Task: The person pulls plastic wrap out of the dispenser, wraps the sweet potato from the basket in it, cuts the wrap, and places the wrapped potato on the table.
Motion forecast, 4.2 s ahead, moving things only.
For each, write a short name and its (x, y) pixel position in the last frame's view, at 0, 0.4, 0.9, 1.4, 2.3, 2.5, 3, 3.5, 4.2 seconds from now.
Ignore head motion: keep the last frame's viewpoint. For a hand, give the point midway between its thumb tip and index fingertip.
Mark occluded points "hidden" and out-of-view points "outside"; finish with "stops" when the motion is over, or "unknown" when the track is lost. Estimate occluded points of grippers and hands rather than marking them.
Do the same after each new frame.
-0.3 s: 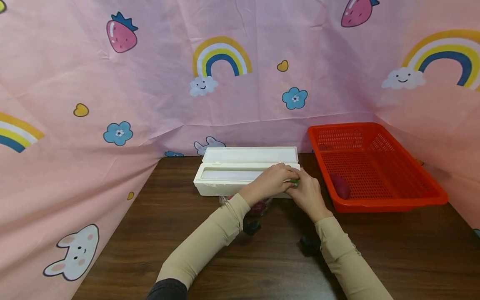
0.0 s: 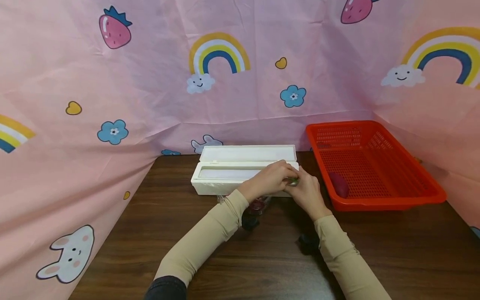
green slide cutter: (293, 180) (276, 179) (236, 179) (221, 179) (194, 179) stops
left hand: (286, 179) (271, 180) (233, 180) unknown
right hand: (276, 177) (276, 176) (278, 177) (277, 177) (277, 177) (277, 177) (277, 177) (277, 182) (252, 221)

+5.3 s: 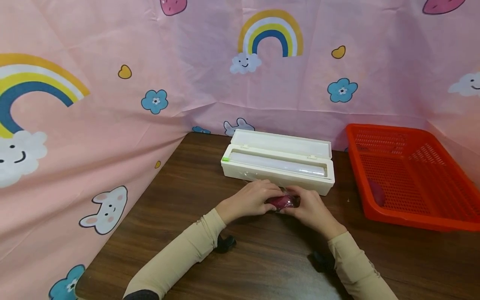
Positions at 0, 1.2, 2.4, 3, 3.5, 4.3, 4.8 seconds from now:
purple sweet potato: (281, 202) (274, 206) (274, 200) (279, 204) (283, 205) (219, 185) (197, 186)
left hand: (272, 202) (246, 177) (272, 210) (270, 202) (271, 206) (208, 187) (195, 181)

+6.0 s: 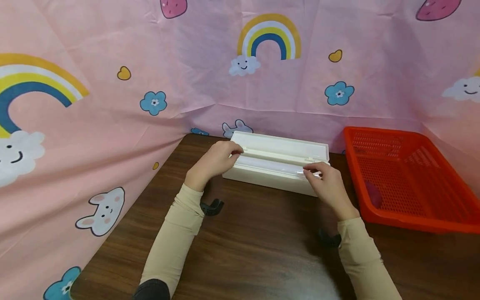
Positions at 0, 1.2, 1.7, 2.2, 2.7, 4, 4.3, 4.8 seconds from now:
left hand: (233, 152) (237, 161) (238, 159) (232, 154) (232, 154) (232, 149) (230, 147) (229, 140)
right hand: (297, 169) (302, 168) (304, 166) (305, 166) (304, 168) (308, 168) (310, 164) (313, 157)

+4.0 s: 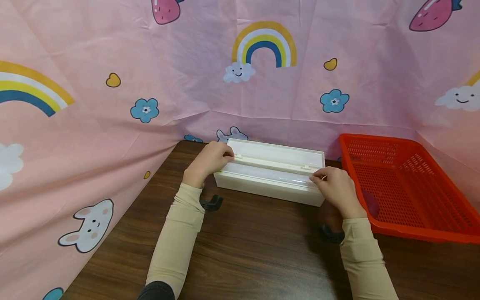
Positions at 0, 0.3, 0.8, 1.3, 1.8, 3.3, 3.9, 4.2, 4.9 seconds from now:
sheet of clear plastic wrap: (270, 171) (271, 168) (273, 163) (274, 160) (275, 158) (277, 160) (271, 196) (268, 217) (266, 223)
left hand: (227, 158) (225, 156) (224, 150) (223, 144) (221, 137) (219, 136) (203, 196) (200, 234) (204, 246)
right hand: (304, 177) (306, 174) (309, 167) (314, 161) (317, 155) (329, 155) (322, 222) (317, 256) (302, 262)

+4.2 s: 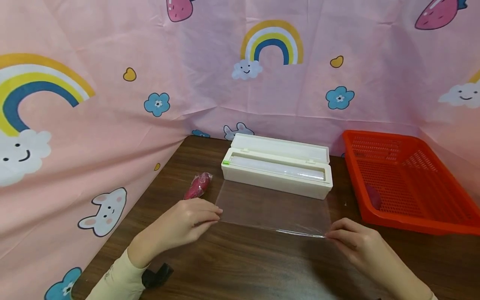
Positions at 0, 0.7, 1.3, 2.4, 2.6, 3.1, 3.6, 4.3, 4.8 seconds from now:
purple sweet potato: (373, 197) (373, 197) (373, 197) (373, 197) (373, 197) (374, 192) (394, 168) (285, 196) (261, 211)
sheet of clear plastic wrap: (275, 205) (271, 212) (271, 214) (269, 212) (270, 212) (269, 213) (269, 212) (267, 214) (268, 210)
left hand: (210, 220) (212, 233) (215, 235) (215, 244) (214, 244) (215, 245) (215, 244) (210, 236) (210, 235)
right hand: (320, 240) (306, 250) (302, 252) (370, 184) (365, 186) (359, 189) (382, 167) (279, 199) (254, 211)

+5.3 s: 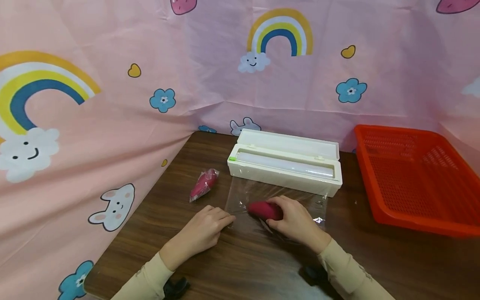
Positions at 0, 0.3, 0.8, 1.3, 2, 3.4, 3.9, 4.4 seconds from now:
sheet of clear plastic wrap: (276, 208) (279, 206) (290, 204) (291, 203) (290, 202) (294, 214) (291, 209) (282, 203)
left hand: (220, 221) (227, 215) (247, 202) (256, 196) (257, 199) (261, 210) stops
right hand: (260, 211) (260, 209) (260, 209) (260, 208) (261, 212) (314, 246) (310, 231) (282, 212)

